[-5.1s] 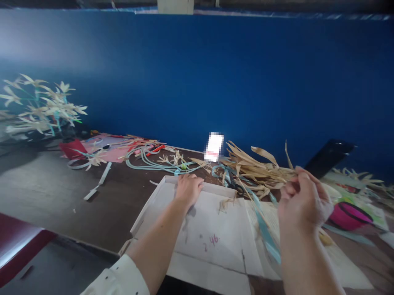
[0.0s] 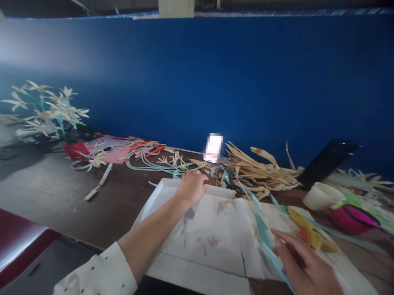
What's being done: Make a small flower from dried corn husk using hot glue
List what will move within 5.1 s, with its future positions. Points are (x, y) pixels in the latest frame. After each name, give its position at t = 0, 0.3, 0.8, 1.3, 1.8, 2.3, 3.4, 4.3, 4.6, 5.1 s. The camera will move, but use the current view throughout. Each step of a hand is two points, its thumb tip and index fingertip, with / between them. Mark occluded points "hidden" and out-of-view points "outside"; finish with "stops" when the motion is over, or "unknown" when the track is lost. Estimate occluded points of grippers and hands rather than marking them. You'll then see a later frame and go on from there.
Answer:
left hand: (207, 184)/(208, 181) (213, 184)/(216, 181) (217, 198)/(217, 201) (217, 205)/(216, 206) (212, 192)/(214, 194) (216, 193)/(220, 191) (219, 193)/(219, 196) stops

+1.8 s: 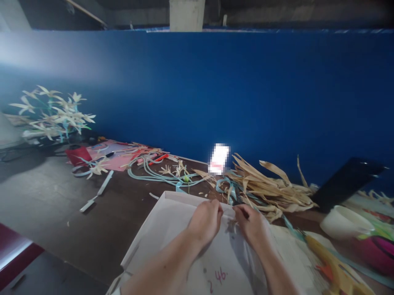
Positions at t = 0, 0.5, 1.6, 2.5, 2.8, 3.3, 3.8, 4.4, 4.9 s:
left hand: (219, 211)/(221, 213) (223, 213)/(227, 210) (227, 212)/(226, 215) (225, 213)/(225, 215) (226, 212)/(226, 217) (227, 210)/(225, 216) (217, 198)/(216, 203) (218, 192)/(217, 190) (221, 197)/(224, 194)
right hand: (236, 207)/(234, 210) (237, 203)/(234, 210) (231, 207)/(228, 209) (230, 207)/(226, 208) (232, 206)/(227, 207) (234, 205)/(233, 214) (264, 209)/(261, 202) (262, 219)/(258, 211) (264, 215)/(258, 208)

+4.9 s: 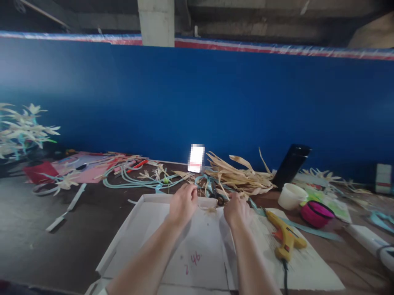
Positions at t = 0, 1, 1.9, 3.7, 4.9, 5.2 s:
left hand: (194, 191)/(198, 188) (200, 198)/(201, 199) (197, 190)/(199, 193) (250, 182)/(252, 183) unknown
right hand: (233, 201)/(229, 196) (214, 195)/(211, 189) (204, 202)/(199, 199) (208, 207)/(205, 206) (210, 206)/(207, 208) (210, 206)/(205, 202)

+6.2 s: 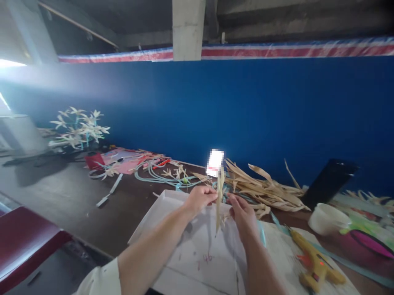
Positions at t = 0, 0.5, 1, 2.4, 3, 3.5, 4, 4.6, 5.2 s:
long dried corn husk leaf: (219, 197) (219, 205) (218, 205) (220, 203) (220, 206) (220, 205) (219, 207) (221, 204) (237, 207)
left hand: (219, 194)/(220, 195) (216, 204)/(218, 206) (213, 206)/(215, 209) (211, 199)/(212, 201) (215, 206)/(214, 207) (215, 206)/(214, 208) (212, 207)/(212, 210) (210, 203)/(210, 204) (206, 204)/(208, 205)
right hand: (230, 195)/(226, 195) (219, 203)/(218, 202) (217, 204)/(216, 206) (219, 199)/(219, 200) (216, 202)/(215, 205) (216, 203)/(216, 206) (215, 205)/(217, 212) (219, 203)/(218, 207) (244, 205)/(240, 206)

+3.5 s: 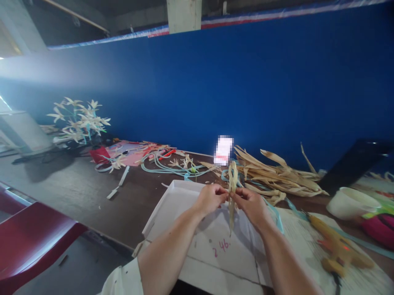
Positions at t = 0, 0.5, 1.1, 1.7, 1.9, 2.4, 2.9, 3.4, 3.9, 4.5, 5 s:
long dried corn husk leaf: (232, 193) (231, 195) (234, 192) (253, 195) (284, 211) (271, 188) (249, 177) (149, 182) (134, 203) stops
thin strip of corn husk: hidden hidden hidden (223, 190) (223, 189) (223, 187) (226, 187) (228, 187) (226, 183) (231, 189) (229, 186)
left hand: (229, 195)/(228, 196) (225, 195)/(226, 198) (223, 191)/(223, 193) (219, 192)/(220, 194) (216, 191)/(218, 193) (225, 189)/(225, 190) (227, 194)/(226, 194) (225, 191)/(226, 191) (223, 192)/(225, 191) (228, 197)/(230, 195) (228, 188)/(227, 191)
right hand: (230, 192)/(230, 195) (229, 193)/(231, 200) (235, 192)/(233, 195) (266, 194)/(260, 194) (304, 207)/(282, 211) (270, 188)/(267, 186) (249, 176)/(243, 170) (156, 176)/(155, 175) (240, 170)/(241, 169) (238, 181)/(241, 182) (232, 184)/(233, 186)

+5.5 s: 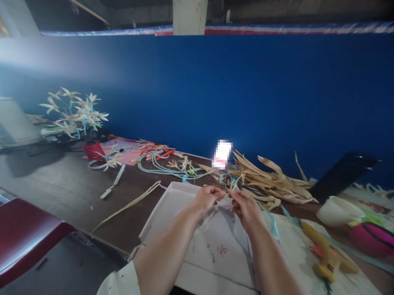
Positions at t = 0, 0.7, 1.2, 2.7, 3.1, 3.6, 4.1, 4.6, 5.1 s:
thin strip of corn husk: (227, 192) (230, 191) (230, 193) (228, 188) (228, 189) (228, 189) (224, 180) (220, 175) (221, 176)
black-handled scissors: hidden hidden hidden (244, 195) (244, 195) (247, 186) (261, 171) (280, 170) (229, 176)
left hand: (227, 192)/(223, 195) (213, 178)/(213, 176) (228, 198)/(227, 201) (226, 193)/(224, 196) (226, 194)/(225, 197) (226, 194)/(224, 196) (223, 186)/(222, 190) (219, 183)/(217, 186) (222, 181)/(219, 186)
right hand: (229, 190)/(230, 193) (232, 189)/(233, 191) (233, 187)/(233, 190) (254, 200)/(252, 199) (250, 201)/(249, 204) (252, 191)/(254, 189) (265, 184)/(267, 181) (271, 183)/(274, 182) (235, 188)/(235, 187)

